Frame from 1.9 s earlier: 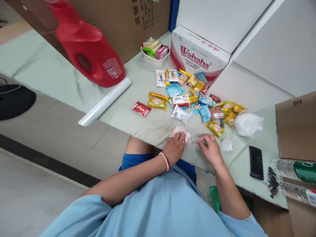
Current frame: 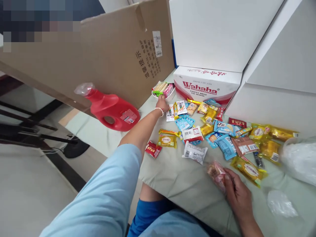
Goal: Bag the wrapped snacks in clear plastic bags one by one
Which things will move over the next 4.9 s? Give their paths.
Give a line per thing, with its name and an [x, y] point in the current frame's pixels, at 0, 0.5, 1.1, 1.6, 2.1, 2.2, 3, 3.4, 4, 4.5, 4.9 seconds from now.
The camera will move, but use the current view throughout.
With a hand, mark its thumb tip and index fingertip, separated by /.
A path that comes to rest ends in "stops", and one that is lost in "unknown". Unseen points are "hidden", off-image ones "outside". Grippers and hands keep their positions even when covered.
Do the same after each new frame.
pink-orange snack wrapped in clear plastic: [218, 176] [219, 177] [222, 180] [269, 193] [214, 194] [220, 203] outside outside outside stops
white plastic bowl: [163, 93] [172, 115] [194, 96] [221, 212] [226, 211] [226, 216] outside outside outside stops
bunch of pink, green and brown snack bars: [163, 88] [171, 110] [199, 126] [193, 122] stops
small clear plastic bag: [282, 204] [282, 204] [282, 204] [282, 204] [282, 204] [282, 204] [282, 204] [282, 204] [235, 201] [219, 207] [211, 198]
left hand: [167, 105]/[167, 98] [169, 126]/[168, 129] [174, 114]/[173, 121] [201, 231]/[202, 234] [206, 233]/[217, 228] [199, 223]/[208, 216] [185, 181]/[186, 177] [185, 181]/[186, 178] [206, 205]/[205, 195] [220, 216]/[212, 207] [212, 203]/[206, 199]
right hand: [225, 178]/[222, 170] [226, 177]/[222, 169] [227, 177]/[221, 169] [279, 193]/[266, 181] [218, 188]/[214, 182] [216, 208]/[214, 191] outside outside [246, 207]/[239, 201] [225, 208]/[223, 205] [220, 215]/[218, 205]

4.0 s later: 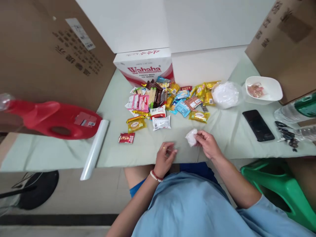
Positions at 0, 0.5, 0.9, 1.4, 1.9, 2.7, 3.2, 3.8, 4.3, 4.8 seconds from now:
small clear plastic bag: [192, 137] [184, 146] [178, 143] [181, 140] [182, 146] [179, 142] [177, 148] [177, 141] [179, 145] [177, 145]
left hand: [175, 149]/[174, 145] [183, 149]/[181, 149] [177, 145]/[176, 147] [172, 146]/[172, 148] [175, 145]/[174, 147] [166, 140]/[166, 145] [168, 140]/[169, 146] [165, 148]/[159, 134] [162, 136]/[161, 138] unknown
right hand: [194, 134]/[194, 136] [184, 142]/[186, 144] [182, 147]/[183, 145] [192, 138]/[193, 138] [190, 142]/[190, 143] [188, 141]/[189, 142] [181, 142]/[183, 141] [193, 142]/[194, 143] [199, 150]/[200, 145] [190, 130]/[190, 133]

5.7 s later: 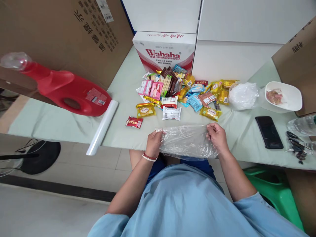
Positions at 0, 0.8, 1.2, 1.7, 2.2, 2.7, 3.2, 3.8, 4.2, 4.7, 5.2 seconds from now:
small clear plastic bag: [188, 141] [202, 153] [199, 150] [197, 141] [203, 144] [202, 139] [197, 132] [195, 138] stops
brown snack packet: [208, 98] [208, 98] [208, 98] [208, 98] [208, 98] [208, 98] [208, 98] [204, 98] [205, 110] [188, 131] [188, 131]
light blue snack packet: [195, 103] [195, 103] [195, 103] [195, 103] [195, 103] [195, 103] [195, 103] [195, 103] [195, 103] [196, 103] [192, 109]
left hand: [163, 129]/[164, 134] [177, 149]/[182, 133] [175, 139]/[175, 143] [168, 136]/[166, 136] [180, 149]/[186, 144] [180, 144]/[184, 139] [178, 138]/[179, 127] [179, 138]/[177, 126] stops
right hand: [207, 124]/[208, 127] [207, 130]/[197, 133] [199, 140]/[198, 140] [204, 122]/[203, 122] [210, 128]/[208, 133] [185, 121]/[183, 122] [190, 134]/[186, 128] [207, 100]/[202, 94] [205, 111]/[201, 103] [193, 113]/[193, 107] [196, 114]/[191, 102]

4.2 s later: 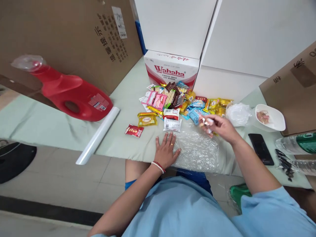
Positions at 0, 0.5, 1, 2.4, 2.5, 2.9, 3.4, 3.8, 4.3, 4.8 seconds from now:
small clear plastic bag: [197, 148] [197, 148] [197, 148] [199, 148] [200, 148] [191, 144] [187, 144] [197, 147] [200, 146] [187, 143]
brown snack packet: [206, 124] [188, 143] [188, 143] hidden hidden hidden hidden hidden hidden hidden
light blue snack packet: [195, 116] [196, 116] [194, 122] [194, 144] stops
left hand: [179, 149]/[176, 136] [179, 149]/[175, 136] [180, 149]/[176, 136] [187, 151]/[194, 147] [186, 151]/[195, 147] [178, 156]/[190, 145] [164, 134]/[165, 135] [190, 145]/[192, 142] [190, 145]/[193, 140] [190, 143]/[191, 142]
right hand: [206, 125]/[202, 118] [193, 126]/[193, 120] [197, 127]/[193, 116] [197, 168]/[190, 167] [199, 159]/[192, 158] [196, 139]/[193, 140] [193, 140]/[195, 144] [198, 137]/[198, 140] [192, 128]/[192, 129] [194, 139]/[186, 136]

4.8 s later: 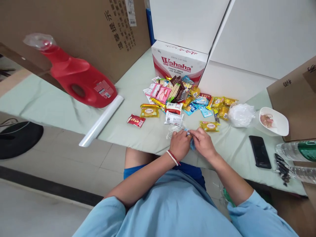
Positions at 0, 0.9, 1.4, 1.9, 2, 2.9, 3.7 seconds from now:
small clear plastic bag: [187, 137] [188, 138] [192, 139] [197, 141] [196, 141] stops
left hand: [189, 138]/[190, 138] [181, 136]/[176, 135] [189, 139]/[192, 139] [193, 147]/[198, 143] [192, 147]/[197, 143] [189, 149]/[194, 145] [189, 147]/[195, 144]
right hand: [194, 135]/[186, 131] [192, 143]/[183, 142] [191, 145]/[185, 145] [210, 145]/[207, 132] [205, 142]/[204, 126] [202, 138]/[203, 131] [207, 147]/[200, 145]

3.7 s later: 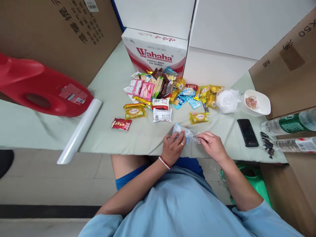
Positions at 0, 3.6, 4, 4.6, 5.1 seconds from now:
left hand: [182, 141]/[187, 137] [158, 141]/[162, 138] [157, 141]/[161, 139] [189, 142]/[184, 145] [168, 134]/[165, 136]

